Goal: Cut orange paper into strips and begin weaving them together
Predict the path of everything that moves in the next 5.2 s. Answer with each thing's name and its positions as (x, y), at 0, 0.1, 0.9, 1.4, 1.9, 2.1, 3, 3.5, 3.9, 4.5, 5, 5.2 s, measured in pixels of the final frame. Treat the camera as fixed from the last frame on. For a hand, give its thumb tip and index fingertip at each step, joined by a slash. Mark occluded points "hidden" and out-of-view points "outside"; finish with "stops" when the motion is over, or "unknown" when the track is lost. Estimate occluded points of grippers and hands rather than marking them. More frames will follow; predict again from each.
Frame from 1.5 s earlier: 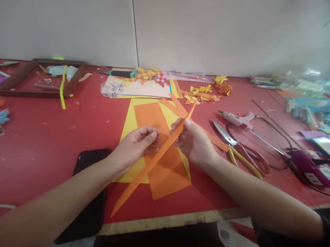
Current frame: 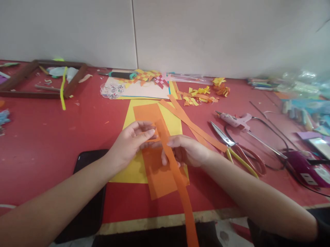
creased orange paper strip: (180, 183) (185, 181) (186, 175) (178, 181) (186, 185) (187, 185) (186, 186) (183, 187) (181, 184) (182, 183) (183, 181) (183, 184)
left hand: (156, 129)/(152, 127) (155, 129)/(151, 125) (153, 129)/(150, 127) (155, 131)/(152, 129) (164, 142)/(159, 142) (166, 145)/(161, 143) (166, 144)/(160, 148) (164, 139)/(158, 144) (160, 133)/(157, 136) (161, 134)/(154, 139) (158, 130)/(152, 136) (164, 139)/(159, 139)
right hand: (167, 143)/(165, 153) (169, 140)/(169, 154) (162, 149)/(160, 149) (163, 139)/(165, 141) (164, 136)/(166, 139) (162, 139)/(167, 141) (165, 144)/(167, 145) (165, 141)/(169, 143) (164, 138)/(169, 141) (165, 136)/(173, 140) (166, 133)/(172, 137) (165, 133)/(171, 136)

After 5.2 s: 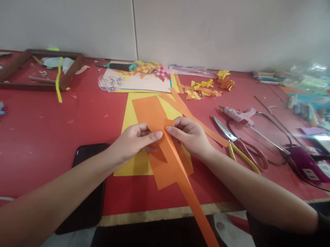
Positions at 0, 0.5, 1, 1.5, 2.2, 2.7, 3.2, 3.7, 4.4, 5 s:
creased orange paper strip: (184, 178) (176, 175) (175, 172) (171, 165) (167, 169) (167, 165) (161, 161) (163, 158) (161, 155) (165, 152)
left hand: (165, 133)/(160, 133) (163, 132)/(159, 135) (163, 130)/(162, 133) (161, 129)/(155, 131) (161, 130)/(152, 137) (160, 128)/(154, 133) (165, 133)/(157, 141) (162, 128)/(152, 138) (163, 132)/(151, 141) (164, 135)/(160, 142)
right hand: (166, 126)/(172, 131) (164, 132)/(171, 136) (167, 125)/(174, 130) (166, 128)/(170, 131) (166, 127)/(172, 132) (166, 128)/(173, 134) (167, 127)/(170, 133) (166, 128)/(168, 133) (165, 130)/(167, 136) (168, 126)/(171, 133)

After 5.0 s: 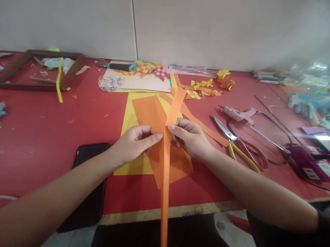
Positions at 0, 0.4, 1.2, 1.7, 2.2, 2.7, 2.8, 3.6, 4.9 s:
creased orange paper strip: (166, 151) (167, 154) (167, 151) (167, 146) (168, 146) (167, 142) (167, 139) (164, 140) (162, 133)
left hand: (164, 135)/(160, 141) (162, 131)/(153, 139) (165, 136)/(163, 139) (161, 125)/(154, 141) (166, 137)/(160, 140) (166, 133)/(156, 141) (168, 142)/(163, 141) (162, 134)/(158, 134) (161, 127)/(154, 137)
right hand: (168, 125)/(171, 133) (165, 131)/(169, 137) (166, 130)/(169, 137) (167, 125)/(176, 134) (166, 130)/(170, 136) (167, 126)/(172, 134) (169, 124)/(173, 135) (166, 128)/(173, 136) (168, 126)/(178, 134)

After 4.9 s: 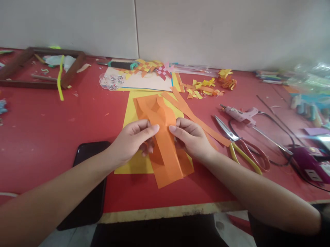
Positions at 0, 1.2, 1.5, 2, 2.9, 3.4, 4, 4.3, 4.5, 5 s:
creased orange paper strip: (163, 132) (164, 128) (163, 129) (165, 126) (164, 123) (163, 122) (162, 125) (159, 123) (168, 123) (214, 84)
left hand: (162, 126)/(155, 136) (170, 141)/(157, 147) (167, 138)/(156, 146) (165, 131)/(156, 144) (163, 131)/(157, 143) (165, 134)/(159, 144) (170, 147)/(157, 151) (168, 141)/(152, 150) (171, 158)/(153, 162) (160, 138)/(159, 142)
right hand: (170, 125)/(179, 133) (170, 123)/(177, 133) (166, 129)/(175, 139) (170, 123)/(179, 133) (168, 127)/(181, 138) (167, 128)/(176, 141) (165, 135)/(177, 143) (162, 147)/(167, 138) (170, 126)/(165, 131) (208, 87)/(210, 83)

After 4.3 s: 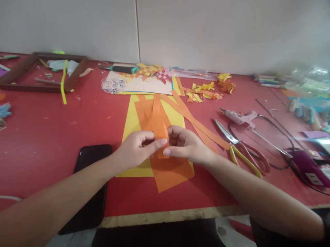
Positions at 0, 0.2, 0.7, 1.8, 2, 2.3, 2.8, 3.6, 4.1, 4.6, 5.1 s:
creased orange paper strip: (160, 127) (169, 127) (213, 90) hidden hidden hidden hidden (197, 124) stops
orange paper sheet: (167, 163) (167, 163) (167, 163) (162, 142) (161, 141) (163, 141) (179, 163) (181, 137) (185, 139) (182, 138) (162, 126)
left hand: (169, 144)/(153, 153) (172, 161)/(154, 165) (161, 141)/(160, 145) (107, 147)/(108, 142) (108, 148)/(110, 143) (109, 148)/(110, 142) (150, 120)/(136, 105) (148, 137)/(144, 134) (149, 131)/(148, 132) (155, 137)/(157, 131) (149, 143)/(154, 143)
right hand: (163, 150)/(168, 141) (171, 129)/(165, 134) (207, 92)/(209, 88) (157, 113)/(156, 102) (154, 115)/(155, 100) (155, 114)/(154, 102) (166, 134)/(157, 103) (159, 158)/(161, 127) (167, 145)/(163, 146) (168, 143)/(162, 145) (179, 136)/(170, 145)

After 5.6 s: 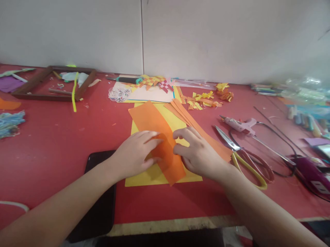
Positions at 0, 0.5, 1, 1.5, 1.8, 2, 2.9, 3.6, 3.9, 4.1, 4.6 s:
orange paper sheet: (160, 139) (166, 135) (164, 136) stops
left hand: (159, 156)/(164, 142) (163, 160)/(162, 147) (162, 157)/(160, 146) (161, 158)/(156, 149) (160, 156)/(156, 149) (161, 153)/(156, 150) (159, 146)/(155, 150) (156, 146)/(151, 151) (155, 147)/(150, 149) (160, 152)/(156, 144) (159, 152)/(160, 145)
right hand: (184, 147)/(177, 156) (190, 144)/(183, 152) (175, 160)/(166, 154) (175, 168)/(170, 168) (175, 172)/(170, 170) (175, 173)/(169, 171) (172, 175)/(167, 171) stops

